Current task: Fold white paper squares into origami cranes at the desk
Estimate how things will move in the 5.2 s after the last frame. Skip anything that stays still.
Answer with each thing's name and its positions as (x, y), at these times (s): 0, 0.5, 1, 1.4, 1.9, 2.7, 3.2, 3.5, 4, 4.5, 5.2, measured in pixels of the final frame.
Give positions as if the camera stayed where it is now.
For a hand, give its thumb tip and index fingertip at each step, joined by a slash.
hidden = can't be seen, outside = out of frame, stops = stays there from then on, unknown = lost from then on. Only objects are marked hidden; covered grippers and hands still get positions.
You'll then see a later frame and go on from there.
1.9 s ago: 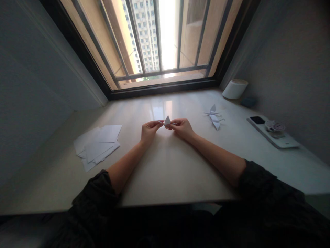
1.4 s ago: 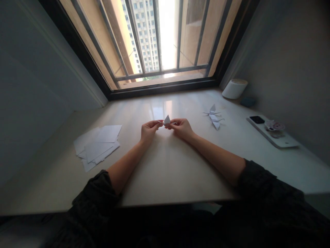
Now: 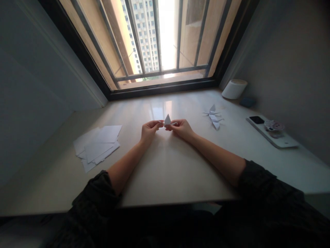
left hand: (163, 123)/(163, 123) (161, 121)/(161, 121) (160, 120)/(160, 121) (159, 120)/(160, 120) (162, 122)/(162, 121) (162, 122)/(163, 124) (170, 129)/(168, 124) (165, 123)/(166, 123) (165, 124)/(166, 125) (167, 125)/(166, 130) (163, 123)/(164, 129)
right hand: (165, 126)/(166, 127) (165, 126)/(166, 127) (165, 126)/(166, 127) (165, 126)/(166, 127) (166, 125)/(166, 126) (169, 121)/(167, 120) (168, 123)/(169, 125) (169, 122)/(168, 123) (168, 123)/(168, 124) (168, 122)/(169, 127) (171, 119)/(171, 126)

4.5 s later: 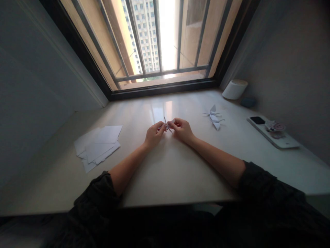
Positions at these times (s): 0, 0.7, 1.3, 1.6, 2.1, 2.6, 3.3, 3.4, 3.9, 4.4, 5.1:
white origami crane: (167, 125) (167, 124) (166, 123) (166, 123) (166, 126) (167, 126) (165, 121) (166, 124) (169, 124) (170, 125) (168, 117)
left hand: (168, 125)/(167, 130) (164, 123)/(164, 129) (162, 122)/(164, 128) (162, 122)/(163, 129) (163, 123)/(164, 131) (163, 123)/(164, 130) (161, 120)/(164, 126) (159, 118)/(164, 129) (169, 129)/(166, 121) (166, 127)/(163, 124) (170, 129)/(164, 126)
right hand: (168, 123)/(170, 128) (171, 120)/(171, 126) (171, 118)/(172, 126) (172, 119)/(171, 125) (168, 123)/(170, 130) (169, 122)/(169, 130) (171, 123)/(167, 113) (172, 122)/(166, 116) (171, 124)/(166, 118) (170, 124)/(164, 118) (170, 123)/(170, 127)

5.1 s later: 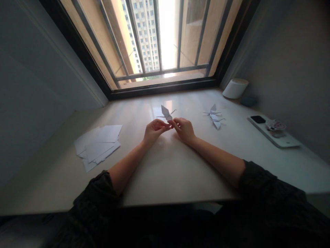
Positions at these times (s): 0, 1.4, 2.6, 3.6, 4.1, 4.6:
white origami crane: (168, 116) (171, 126) (166, 124) stops
left hand: (170, 128)/(164, 125) (170, 130)/(170, 125) (165, 127)/(165, 119) stops
right hand: (170, 122)/(170, 127) (172, 123)/(170, 126) (165, 129)/(167, 131) (163, 132)/(166, 132) (165, 130)/(166, 132) (170, 120)/(172, 122)

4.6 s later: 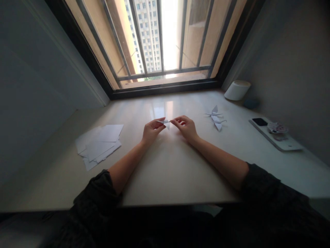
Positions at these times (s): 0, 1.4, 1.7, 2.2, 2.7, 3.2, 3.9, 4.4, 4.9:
white origami crane: (167, 123) (218, 128) (223, 129) stops
white paper square: (110, 134) (110, 134) (110, 134) (110, 134) (110, 134) (110, 134) (113, 130) (101, 127) (152, 130)
white paper square: hidden hidden hidden hidden hidden hidden hidden (98, 130) (146, 132)
left hand: (167, 126)/(165, 119) (161, 119)/(166, 120) (161, 119)/(168, 122) (161, 118)/(169, 124) (157, 118)/(163, 129) (137, 126)/(131, 118) (121, 131)/(111, 129) (104, 129)/(98, 132) (153, 137)/(153, 127)
right hand: (172, 121)/(173, 123) (225, 130)/(227, 130) (232, 126)/(231, 126) (227, 120)/(224, 113) (167, 123)/(165, 124) (167, 130)/(166, 130) (166, 130)/(165, 130) (167, 131)/(166, 130) (161, 129)/(160, 127)

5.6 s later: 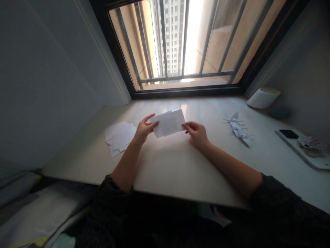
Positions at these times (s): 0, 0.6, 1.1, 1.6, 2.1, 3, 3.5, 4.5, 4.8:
white paper square: (173, 122) (174, 123) (177, 120) (183, 115) (183, 117) (181, 122) stops
white paper square: (157, 125) (128, 134) (125, 135) stops
left hand: (160, 121)/(155, 115) (135, 118)/(129, 114) (174, 119)/(167, 113) (171, 117)/(171, 119) (175, 119)/(171, 123) (178, 121)/(174, 117) stops
right hand: (183, 125)/(183, 127) (185, 124)/(184, 124) (188, 121)/(187, 121) (195, 117)/(193, 121) (192, 120)/(194, 123) (190, 122)/(192, 123) (189, 122)/(189, 120) stops

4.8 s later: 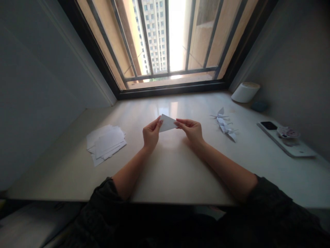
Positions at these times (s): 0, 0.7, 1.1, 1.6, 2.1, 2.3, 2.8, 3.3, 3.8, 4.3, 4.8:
white paper square: (167, 123) (167, 123) (167, 123) (166, 123) (170, 128) (171, 130) (173, 129) (175, 126) (175, 126) (170, 132) (171, 131)
left hand: (162, 122)/(161, 116) (162, 121)/(160, 117) (161, 121)/(160, 118) (160, 120)/(159, 119) (166, 124)/(166, 122) (170, 127)/(171, 123) (171, 128)/(171, 123) (169, 125)/(168, 124) (169, 126)/(167, 127) (169, 127)/(169, 122) (169, 125)/(169, 121)
right hand: (176, 123)/(176, 120) (175, 122)/(176, 120) (175, 123)/(176, 120) (177, 122)/(175, 120) (174, 125)/(173, 120) (173, 126)/(173, 129) (175, 124)/(174, 127) (178, 121)/(178, 124) (178, 121)/(177, 124) (173, 127)/(172, 125) (173, 126)/(172, 122)

